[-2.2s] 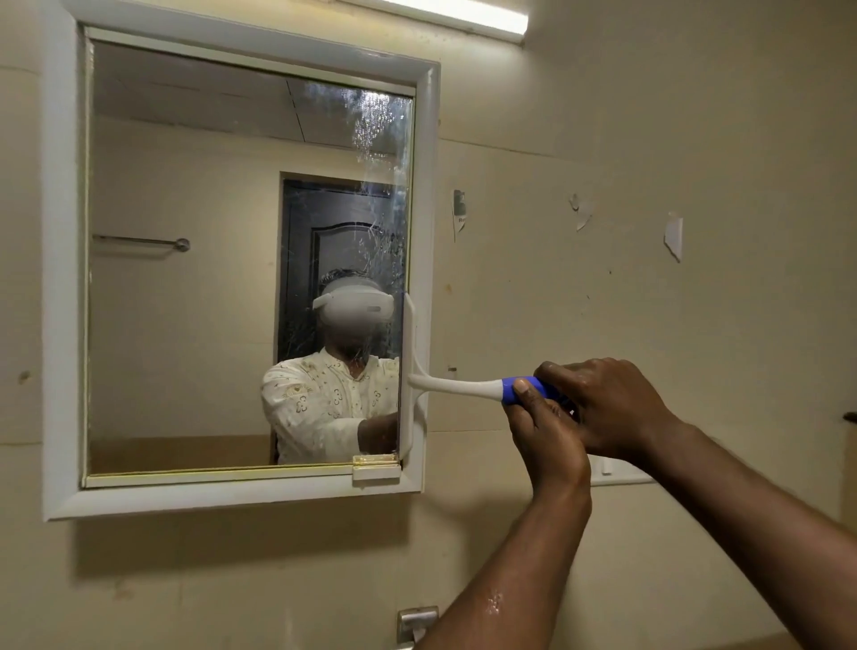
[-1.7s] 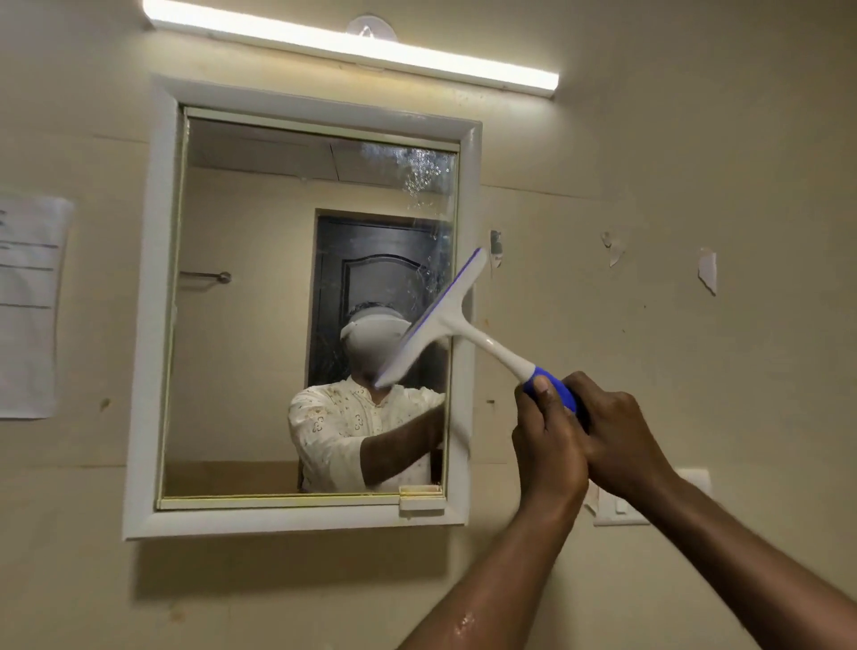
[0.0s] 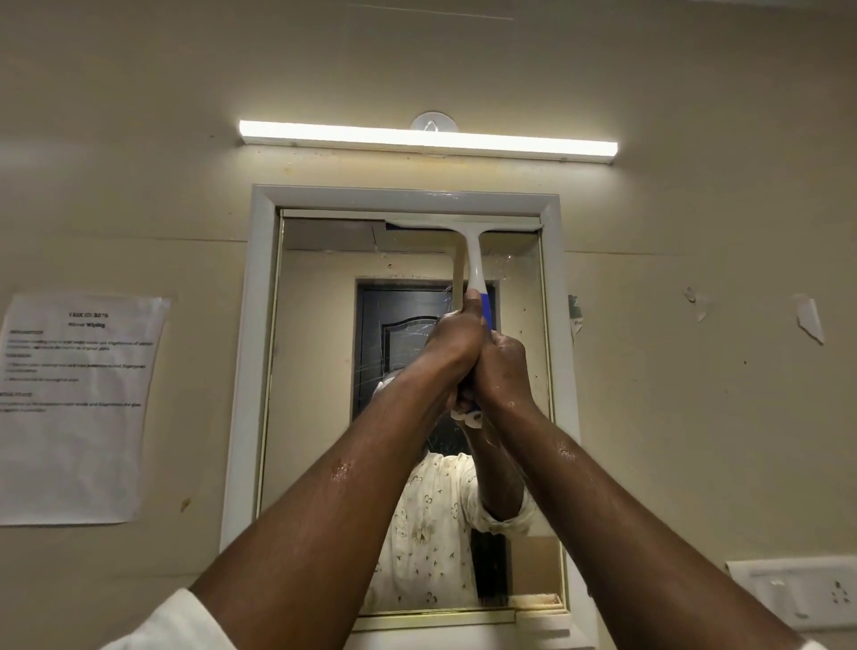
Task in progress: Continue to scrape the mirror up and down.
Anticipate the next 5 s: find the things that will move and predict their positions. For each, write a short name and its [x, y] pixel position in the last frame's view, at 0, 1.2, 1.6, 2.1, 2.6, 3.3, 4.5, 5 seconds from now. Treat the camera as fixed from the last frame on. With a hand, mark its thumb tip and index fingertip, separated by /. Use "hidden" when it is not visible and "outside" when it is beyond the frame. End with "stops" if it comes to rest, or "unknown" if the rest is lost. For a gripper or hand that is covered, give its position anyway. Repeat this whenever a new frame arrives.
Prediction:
white squeegee with blue handle: [475, 264] [478, 354] [480, 390] [492, 487] [493, 599] outside [412, 276] [410, 283]
left hand: [471, 284]/[487, 321] [473, 377]/[495, 420] [478, 421]/[495, 452] [495, 532]/[506, 547] outside outside [411, 302]/[436, 348] unknown
right hand: [466, 331]/[454, 345] [480, 415]/[457, 426] [483, 457]/[459, 462] [499, 568]/[469, 577] outside outside [412, 338]/[399, 360] unknown

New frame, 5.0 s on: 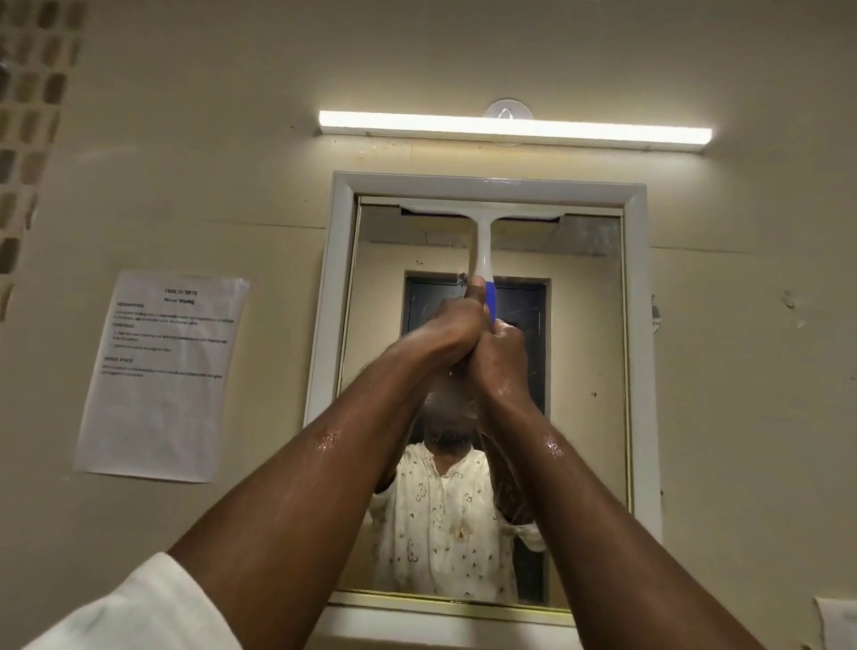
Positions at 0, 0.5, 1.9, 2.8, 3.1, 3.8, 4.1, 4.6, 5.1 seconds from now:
white squeegee with blue handle: [486, 272] [483, 278] [484, 573] outside [473, 627] [433, 249] [434, 249] [422, 293] [415, 393]

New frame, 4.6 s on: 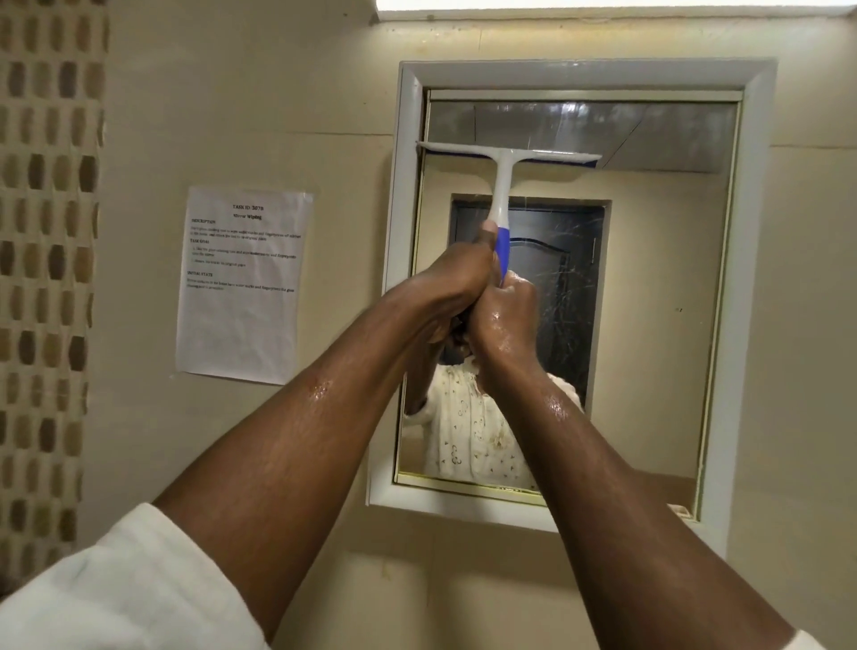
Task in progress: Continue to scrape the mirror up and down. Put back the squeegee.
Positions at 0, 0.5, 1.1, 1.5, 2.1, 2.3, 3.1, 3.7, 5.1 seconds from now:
white squeegee with blue handle: [502, 196] [492, 300] [484, 430] [480, 480] [474, 568] [474, 568] [473, 543] [424, 557] outside
left hand: [491, 218]/[504, 272] [483, 328]/[503, 375] [474, 465]/[500, 507] [473, 516]/[486, 586] [465, 614]/outside [466, 616]/outside [508, 625]/outside outside outside
right hand: [481, 265]/[469, 283] [477, 362]/[459, 381] [474, 508]/[451, 536] [473, 561]/[454, 596] outside outside [468, 634]/outside outside outside

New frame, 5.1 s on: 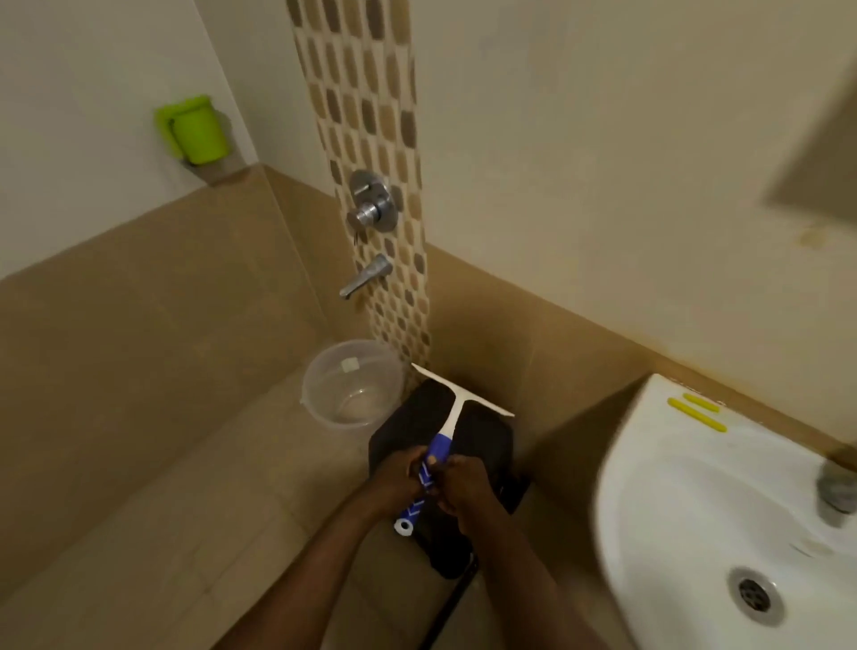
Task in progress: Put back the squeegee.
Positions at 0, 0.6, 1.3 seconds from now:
right hand: [434, 461]/[429, 470] [430, 447]/[431, 452] [435, 453]/[437, 454]

